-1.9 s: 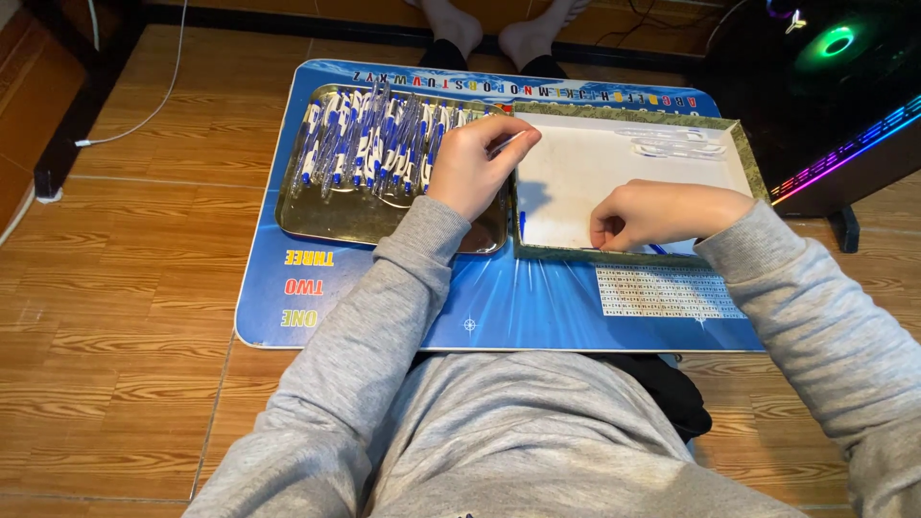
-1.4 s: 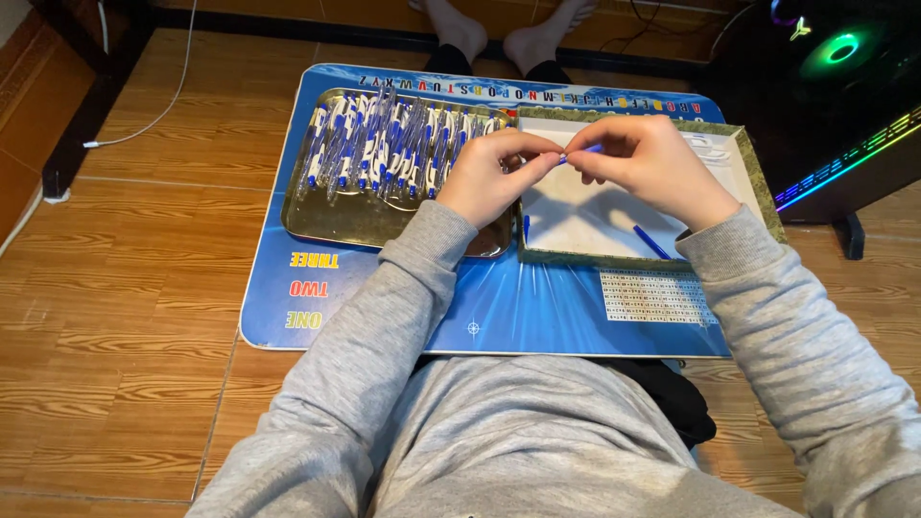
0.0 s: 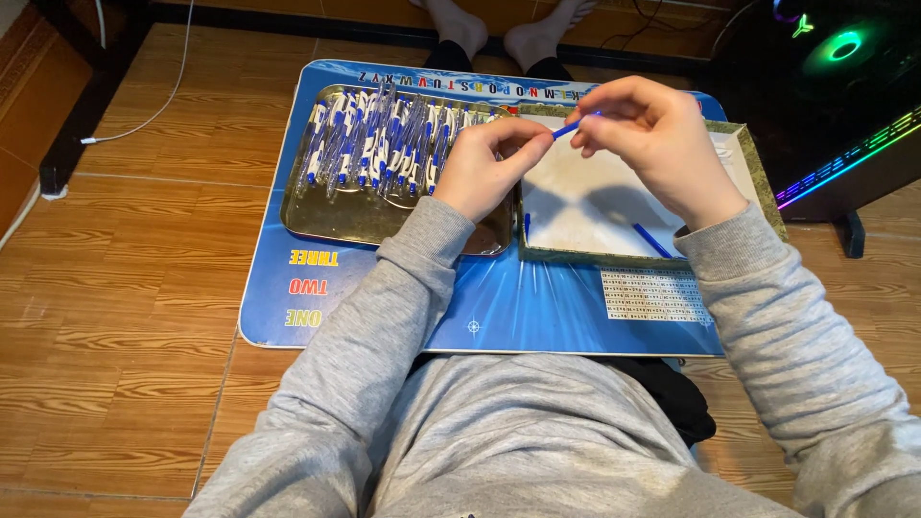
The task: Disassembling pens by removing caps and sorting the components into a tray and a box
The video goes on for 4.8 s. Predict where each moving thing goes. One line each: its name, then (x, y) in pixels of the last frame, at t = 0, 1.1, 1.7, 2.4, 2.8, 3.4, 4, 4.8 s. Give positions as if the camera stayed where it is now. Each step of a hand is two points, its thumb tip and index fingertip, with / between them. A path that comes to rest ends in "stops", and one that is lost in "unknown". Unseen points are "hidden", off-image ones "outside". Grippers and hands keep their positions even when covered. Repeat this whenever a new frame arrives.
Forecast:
clear pen with white clip: hidden (533, 119) (370, 86) (328, 125) hidden hidden hidden hidden
blue pen plunger cap: (573, 127) (545, 107) (378, 54) hidden hidden hidden hidden hidden
empty clear pen barrel with white clip: (679, 148) (679, 148) (679, 148) (679, 148) (679, 148) (679, 148) (660, 146) (661, 110)
left hand: (544, 149)/(550, 141) (537, 132)/(537, 107) (372, 98)/(372, 72) (332, 144)/(324, 125) (324, 127)/(322, 119) (450, 142)/(453, 131) (474, 153)/(481, 145) (487, 157)/(493, 149)
right hand: (587, 133)/(580, 105) (593, 139)/(575, 116) (657, 159)/(643, 157) (672, 203)/(667, 190) (699, 252)/(701, 249) (668, 180)/(669, 149) (666, 162)/(665, 147) (668, 91)/(664, 91)

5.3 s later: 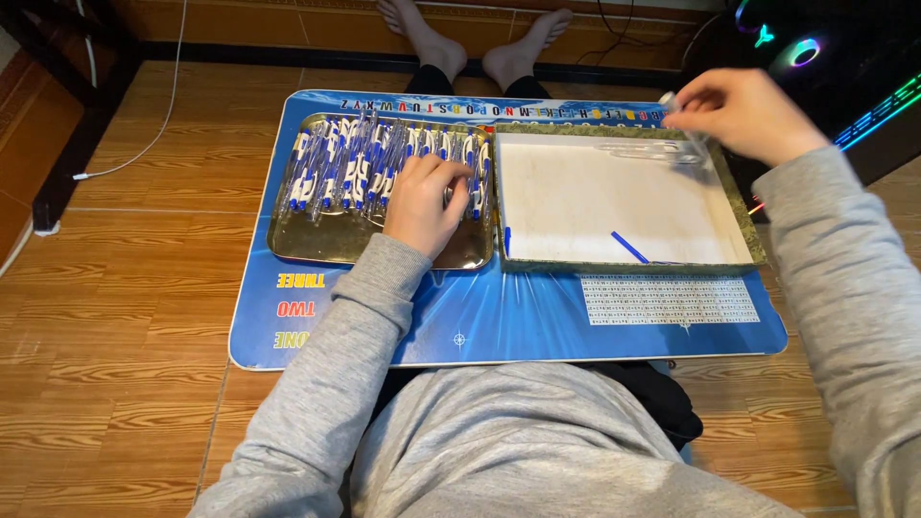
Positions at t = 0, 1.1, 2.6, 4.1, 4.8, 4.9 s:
empty clear pen barrel with white clip: (688, 129) (647, 164) stops
clear pen with white clip: hidden hidden (376, 133) (517, 168) (540, 180) (536, 177)
blue pen plunger cap: hidden hidden hidden (499, 105) (498, 128) (491, 127)
thin blue ink refill: hidden hidden hidden (560, 188) (575, 131) (572, 135)
left hand: (461, 183)/(468, 175) (452, 181)/(459, 172) (374, 150)/(373, 123) (514, 153)/(510, 126) (523, 168)/(528, 149) (519, 163)/(521, 147)
right hand: (671, 127)/(680, 109) (676, 246)/(697, 262) (707, 263)/(706, 269) (573, 196)/(541, 173) (560, 139)/(580, 127) (556, 140)/(570, 136)

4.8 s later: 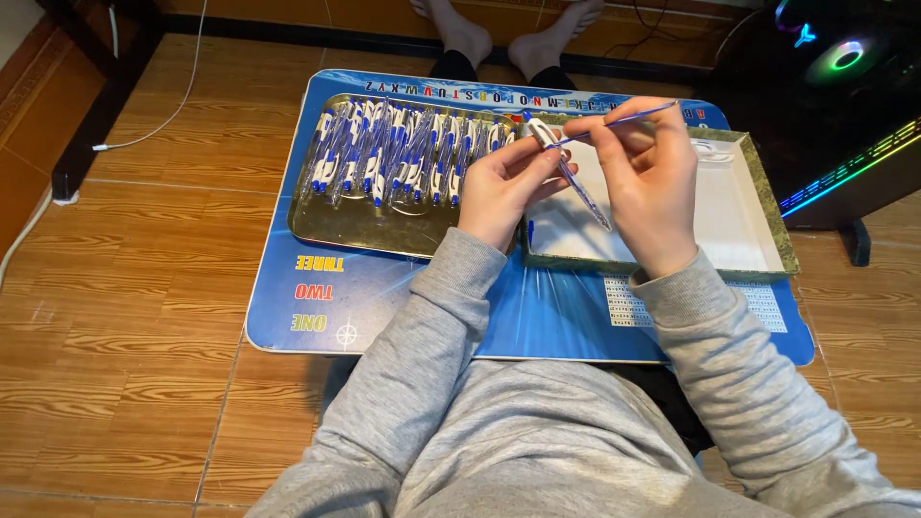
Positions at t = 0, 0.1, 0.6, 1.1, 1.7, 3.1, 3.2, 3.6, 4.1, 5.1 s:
clear pen with white clip: (567, 173) (563, 169) (558, 165) (573, 164) (474, 153) (478, 153) (482, 156) (497, 158) stops
blue pen plunger cap: (527, 117) (519, 115) (533, 107) (604, 133) (627, 201) (549, 241) (549, 247) (535, 240) (531, 236) (539, 256)
blue pen plunger cap: (651, 246) (651, 246) (651, 246) (651, 246) (651, 246) (563, 240) (555, 246) (535, 244) (533, 239) (541, 257)
blue pen plunger cap: (530, 233) (530, 233) (530, 233) (530, 233) (530, 233) (530, 233) (530, 233) (528, 220) (530, 235) (538, 256)
thin blue ink refill: (613, 122) (609, 126) (625, 121) (664, 134) (647, 183) (579, 220) (573, 225) (552, 226) (552, 217) (562, 227)
left hand: (551, 159)/(556, 140) (547, 153)/(549, 137) (558, 153)/(545, 132) (576, 175)/(571, 152) (462, 123)/(480, 116) (468, 128)/(489, 120) (472, 129)/(493, 124) (490, 134)/(510, 129) stops
right hand: (596, 130)/(619, 118) (591, 131)/(607, 127) (604, 124)/(608, 116) (618, 118)/(605, 112) (642, 202)/(644, 203) (569, 246)/(565, 227) (560, 252)/(553, 233) (545, 255)/(531, 233) (539, 247)/(550, 234) (553, 263)/(548, 252)

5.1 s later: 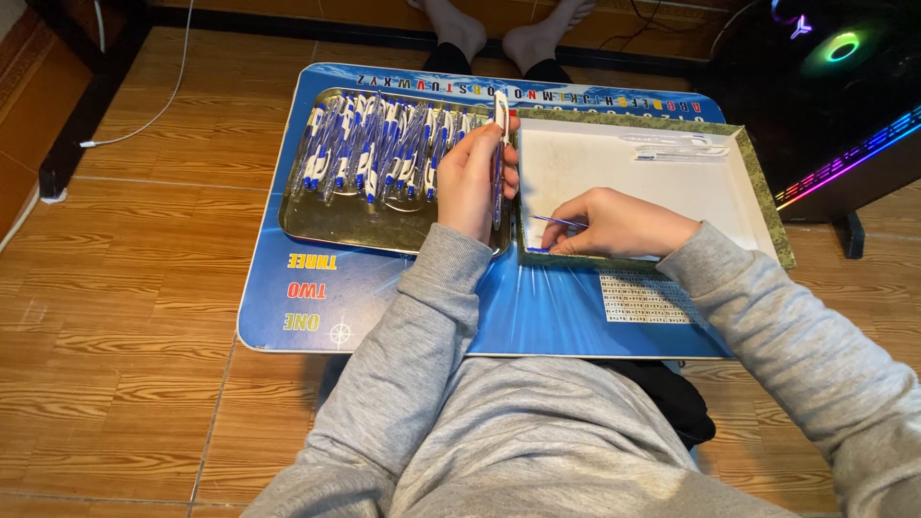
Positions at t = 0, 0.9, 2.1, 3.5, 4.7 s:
clear pen with white clip: (499, 155) (532, 154) (564, 186) (720, 104) (732, 98)
thin blue ink refill: (563, 222) (631, 122) (581, 172) (789, 59) (762, 91)
thin blue ink refill: hidden hidden hidden (583, 107) (609, 169)
left hand: (494, 129)/(514, 123) (522, 156)/(521, 139) (497, 140)/(517, 155) (535, 161)/(535, 155) (559, 181)/(565, 170)
right hand: (553, 258)/(548, 247) (596, 139)/(571, 128) (573, 188)/(557, 169) (726, 81)/(716, 74) (718, 116)/(712, 113)

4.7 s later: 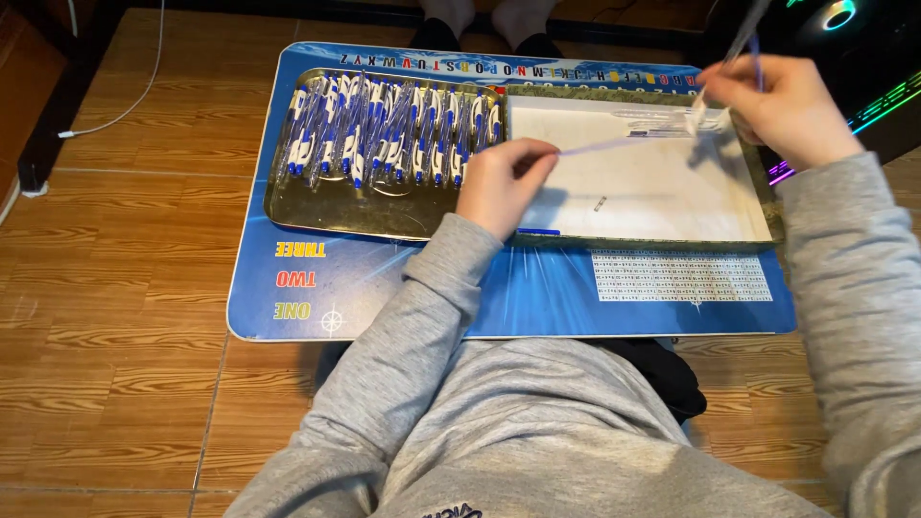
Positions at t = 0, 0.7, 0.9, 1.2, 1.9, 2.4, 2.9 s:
clear pen with white clip: (727, 65) (688, 141) stops
thin blue ink refill: (755, 60) (608, 170) (582, 161) (572, 137) (551, 88) (656, 53) (719, 200)
thin blue ink refill: (599, 145) (580, 99) (571, 92) (561, 85) (546, 78) (585, 84) (701, 229)
left hand: (548, 159)/(553, 148) (519, 137)/(523, 126) (514, 132)/(518, 124) (507, 133)/(511, 125) (501, 130)/(500, 125) (538, 151)/(538, 141) (555, 173)/(556, 168)
right hand: (710, 88)/(704, 85) (599, 187)/(593, 166) (566, 192)/(569, 178) (532, 113)/(539, 121) (528, 116)/(517, 101) (608, 64)/(589, 55) (709, 239)/(700, 231)

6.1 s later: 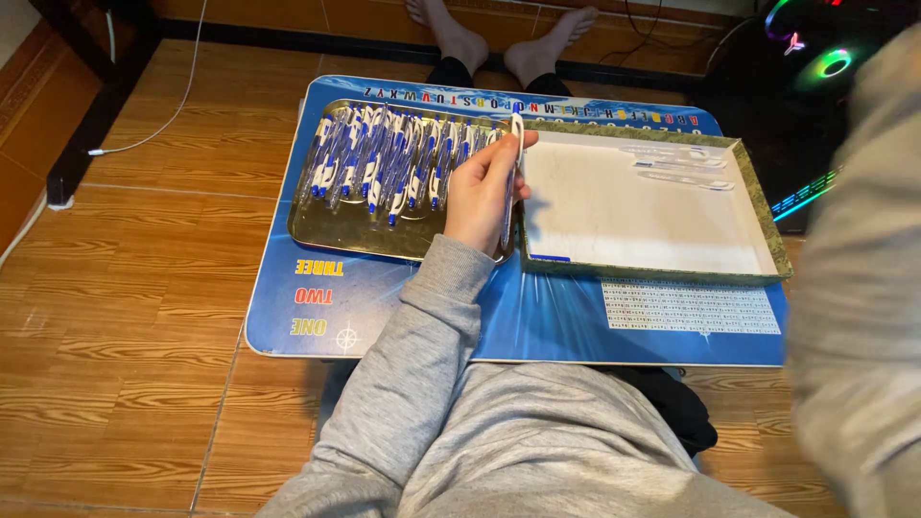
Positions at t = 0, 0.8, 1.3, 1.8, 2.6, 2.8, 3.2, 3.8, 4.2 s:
thin blue ink refill: hidden (621, 160) hidden hidden hidden (627, 109) (718, 54) (580, 191) (560, 229)
clear pen with white clip: (512, 176) (551, 166) (549, 173) (552, 178) (541, 182) (558, 161) (575, 171) (522, 189) (522, 190)
blue pen plunger cap: hidden (524, 127) (528, 116) (532, 120) (562, 123) (583, 126) (637, 106) (560, 215) (546, 256)
left hand: (511, 138)/(529, 136) (553, 159)/(543, 145) (550, 156)/(540, 144) (554, 161)/(547, 148) (554, 171)/(550, 155) (567, 172)/(557, 157) (575, 183)/(569, 172) (528, 155)/(538, 155) (529, 156)/(538, 154)
right hand: outside (580, 149)/(559, 146) (607, 111)/(603, 155) (604, 132)/(598, 166) (681, 9)/(651, 85) (597, 118)/(582, 98) (669, 75)/(655, 76) (575, 220)/(576, 219) (558, 266)/(553, 255)

